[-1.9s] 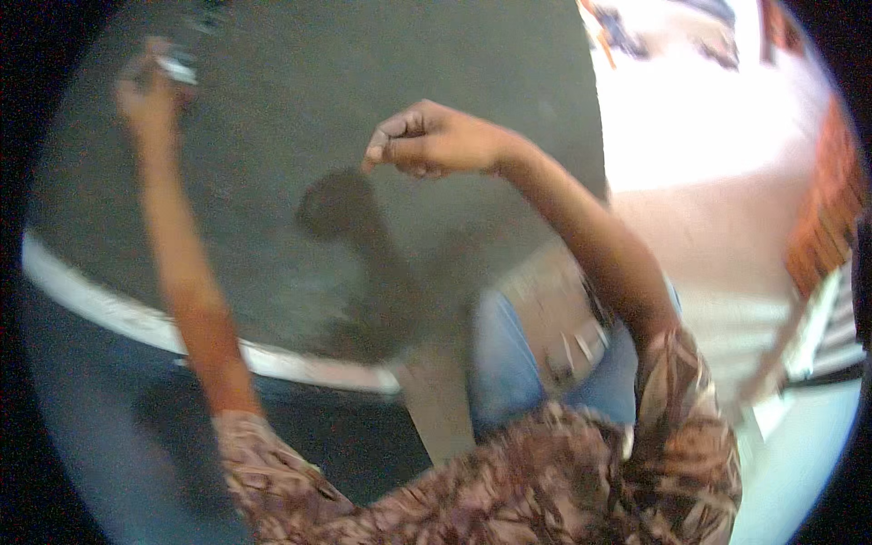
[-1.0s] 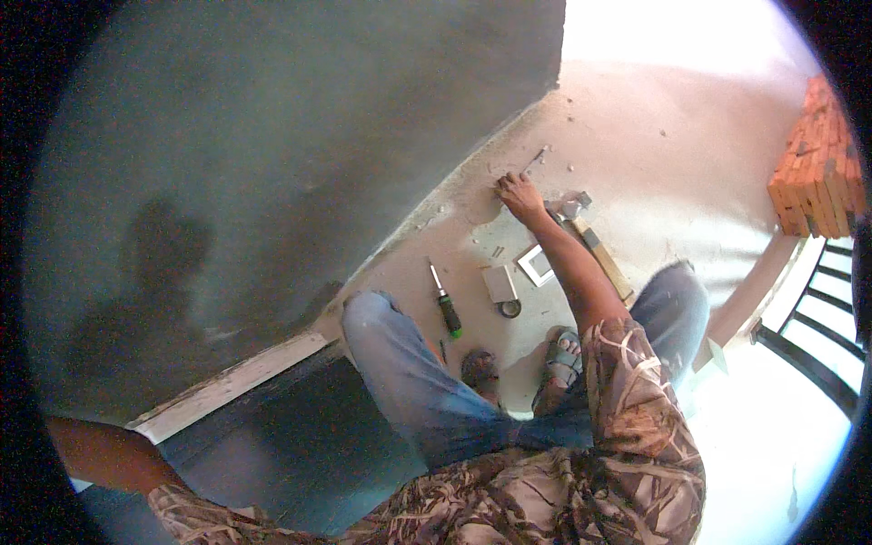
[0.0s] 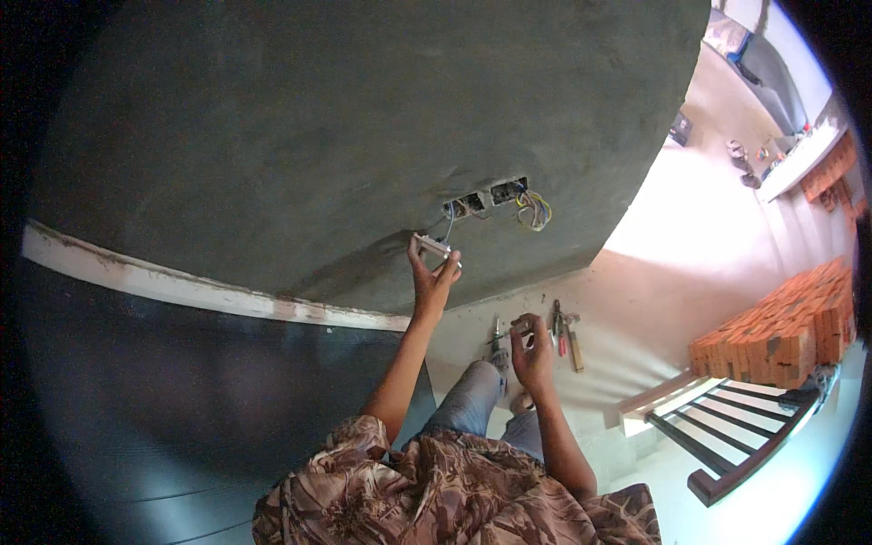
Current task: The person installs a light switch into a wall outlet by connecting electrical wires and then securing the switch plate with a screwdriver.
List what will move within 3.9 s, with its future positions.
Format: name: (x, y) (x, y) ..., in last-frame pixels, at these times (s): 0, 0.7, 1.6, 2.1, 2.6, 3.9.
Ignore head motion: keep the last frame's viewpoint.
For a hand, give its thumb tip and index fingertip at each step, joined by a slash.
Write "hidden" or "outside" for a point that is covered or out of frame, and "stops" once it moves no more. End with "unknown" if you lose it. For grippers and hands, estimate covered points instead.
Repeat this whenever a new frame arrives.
white light switch: (436, 247) (452, 256) (454, 268) stops
clear-handled tester screwdriver: (525, 331) (577, 381) (497, 284) (473, 273) (473, 269) (481, 260)
left hand: (455, 255)/(421, 238) (430, 242)/(456, 248) stops
right hand: (521, 333)/(526, 322) (606, 384)/(604, 380) (521, 326)/(523, 317) (484, 322)/(487, 304) (484, 317)/(487, 298) (497, 298)/(498, 285)

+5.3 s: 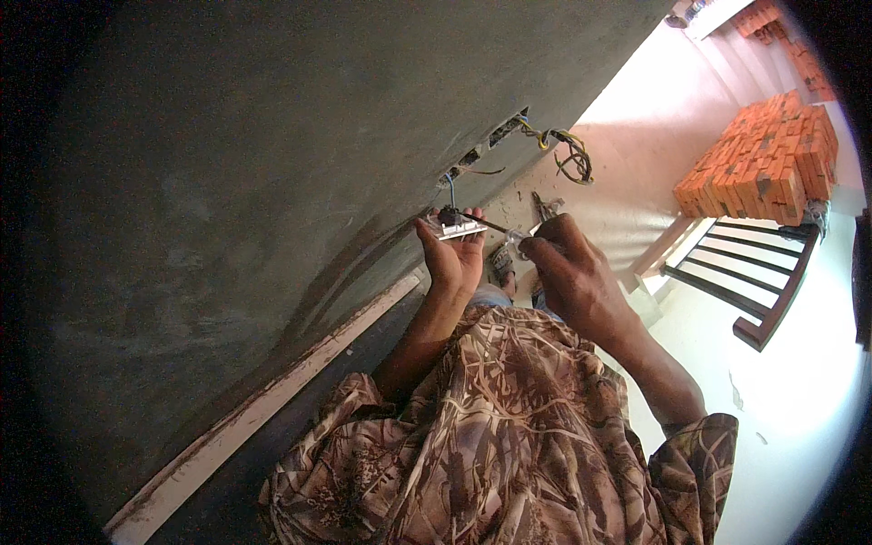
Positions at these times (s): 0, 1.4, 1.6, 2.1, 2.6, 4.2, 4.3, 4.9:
white light switch: (455, 226) (459, 218) (458, 218) (459, 217) (462, 227) (418, 240) (418, 240) (404, 242)
clear-handled tester screwdriver: (507, 233) (504, 224) (513, 222) (508, 223) (570, 243) (472, 171) (471, 171) (456, 176)
brown electrical wire: (485, 172) (485, 172) (485, 172) (485, 172) (485, 172) (470, 175) (469, 174) (452, 182)
left hand: (414, 221)/(446, 210) (417, 217)/(451, 199) (417, 217)/(448, 200) (417, 216)/(448, 199) (434, 222)/(456, 218) (380, 219)/(444, 240) (379, 220)/(443, 240) (365, 221)/(427, 241)
right hand: (542, 276)/(528, 239) (539, 241)/(523, 226) (532, 238)/(524, 217) (533, 248)/(513, 222) (561, 260)/(556, 255) (440, 189)/(436, 189) (440, 188)/(435, 188) (426, 203)/(425, 195)

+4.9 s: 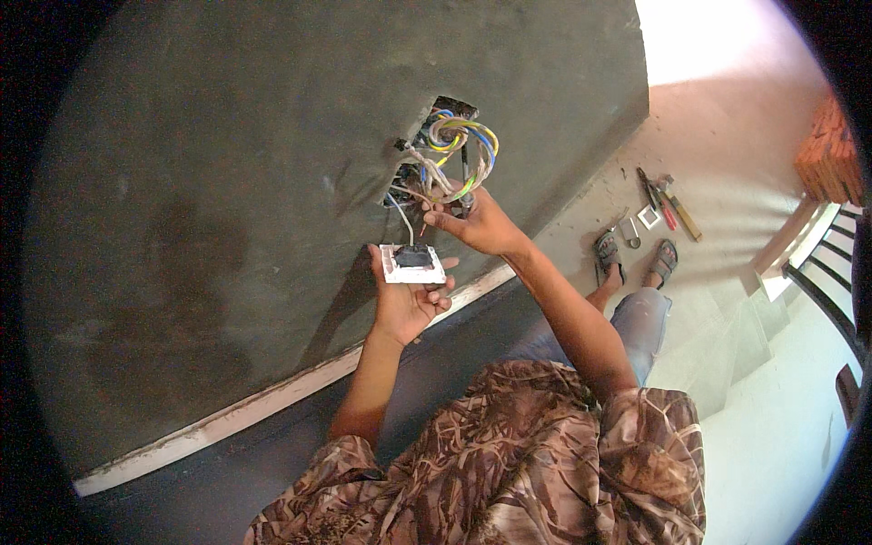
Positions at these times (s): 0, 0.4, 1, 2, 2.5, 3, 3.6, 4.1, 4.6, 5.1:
white light switch: (413, 263) (415, 263) (408, 265) (400, 266) (398, 265) (404, 260) (436, 251) (432, 246) stops
clear-handled tester screwdriver: (466, 178) (458, 184) (451, 191) (442, 203) (438, 203) (447, 200) (615, 312) (425, 273) (398, 268) (394, 262)
brown electrical wire: (424, 202) (412, 207) (411, 219) (402, 218) (386, 227) (382, 212) stops
left hand: (364, 246)/(446, 258) (367, 257)/(440, 255) (366, 259)/(429, 253) (363, 258)/(413, 255) (365, 267)/(411, 257) (384, 262)/(401, 246) (397, 259)/(424, 238) (397, 252)/(423, 231) (401, 251)/(417, 233) (405, 252)/(421, 231)
right hand: (427, 220)/(429, 208) (422, 224)/(424, 215) (417, 233)/(417, 219) (411, 232)/(420, 225) (404, 231)/(403, 219) (410, 222)/(413, 215) (650, 344)/(641, 307) (472, 314)/(450, 293) (430, 302)/(415, 277) (426, 290)/(407, 266)

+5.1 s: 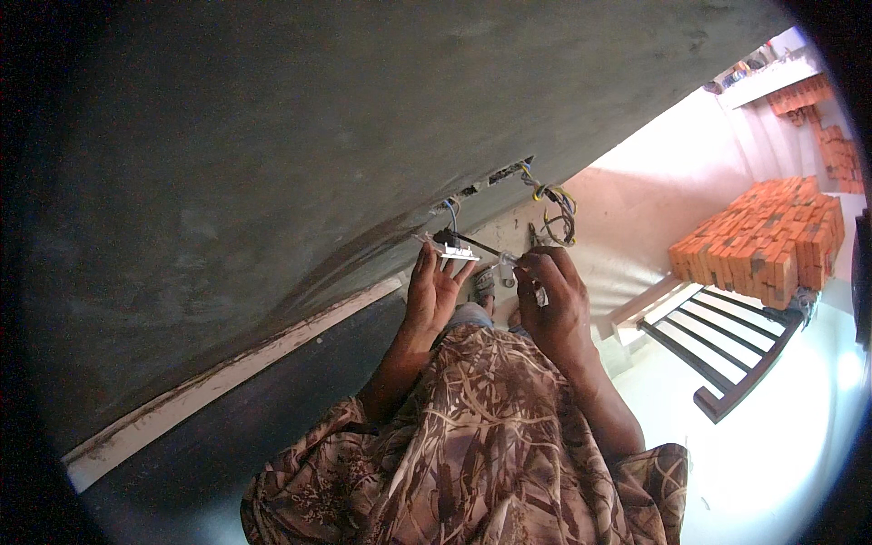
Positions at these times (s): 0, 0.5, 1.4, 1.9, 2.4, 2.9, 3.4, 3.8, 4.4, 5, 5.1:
right hand: (524, 282)/(526, 264) (533, 274)/(536, 269) (533, 294)/(537, 270) (537, 282)/(547, 268) (539, 273)/(549, 266) (543, 276)/(550, 260) (542, 276)/(542, 262) (538, 279)/(535, 261) (536, 275)/(536, 256) stops

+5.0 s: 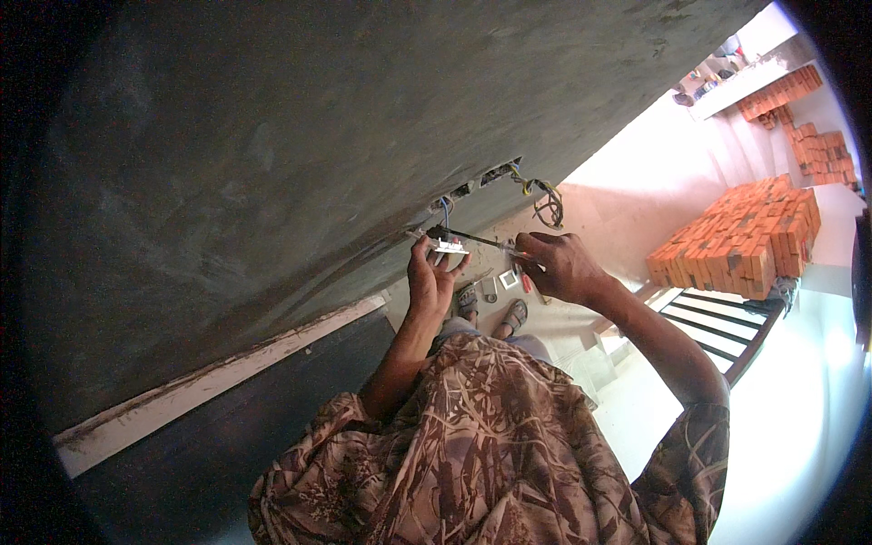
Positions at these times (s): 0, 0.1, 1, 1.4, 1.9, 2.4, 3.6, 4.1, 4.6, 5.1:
clear-handled tester screwdriver: (501, 245) (502, 244) (503, 250) (501, 249) (505, 243) (504, 243) (497, 242) (552, 268) hidden hidden
left hand: (425, 238)/(432, 234) (422, 238)/(429, 233) (423, 236)/(431, 233) (424, 238)/(421, 229) (425, 239)/(417, 230) (425, 236)/(404, 235) (422, 234)/(425, 228) (422, 247)/(431, 241) (440, 281)/(445, 279) (487, 420)/(481, 424)
right hand: (523, 261)/(525, 250) (523, 261)/(526, 249) (522, 262)/(526, 252) (526, 264)/(529, 251) (533, 262)/(532, 242) (537, 263)/(537, 232) (522, 257)/(519, 243) (562, 280)/(566, 274) (607, 294)/(609, 290) (615, 400)/(619, 400)

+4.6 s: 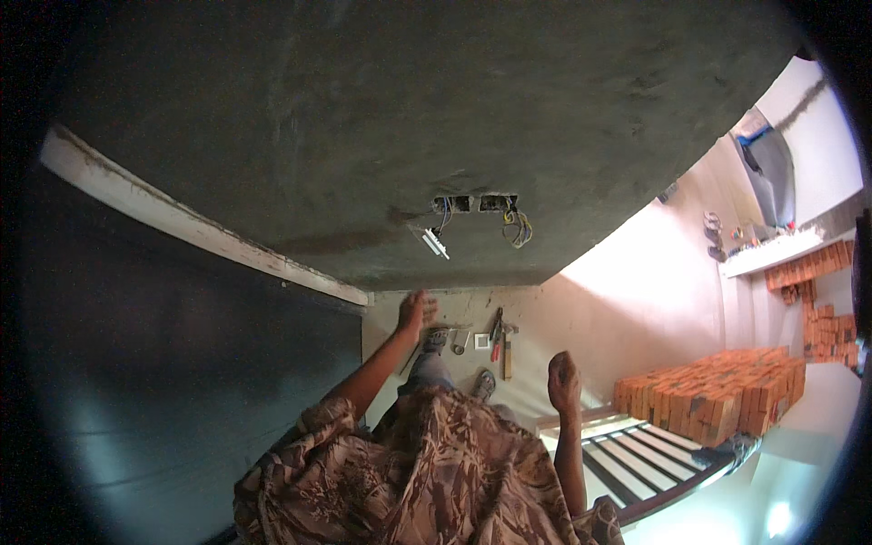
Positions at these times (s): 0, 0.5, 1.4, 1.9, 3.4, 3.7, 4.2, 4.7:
clear-handled tester screwdriver: hidden hidden (514, 453) (516, 313) (483, 243) (488, 239) (547, 370) hidden
left hand: (422, 289)/(427, 293) (397, 442)/(389, 445) (389, 428)/(387, 433) (457, 251)/(428, 225) (435, 239)/(417, 237) (426, 234)/(415, 227) (422, 236)/(422, 228) (430, 246)/(427, 238)
right hand: (555, 363)/(558, 361) (525, 491)/(528, 493) (514, 448)/(515, 452) (527, 325)/(524, 318) (493, 243)/(491, 236) (495, 248)/(492, 243) (541, 369)/(541, 367) (526, 394)/(529, 399)

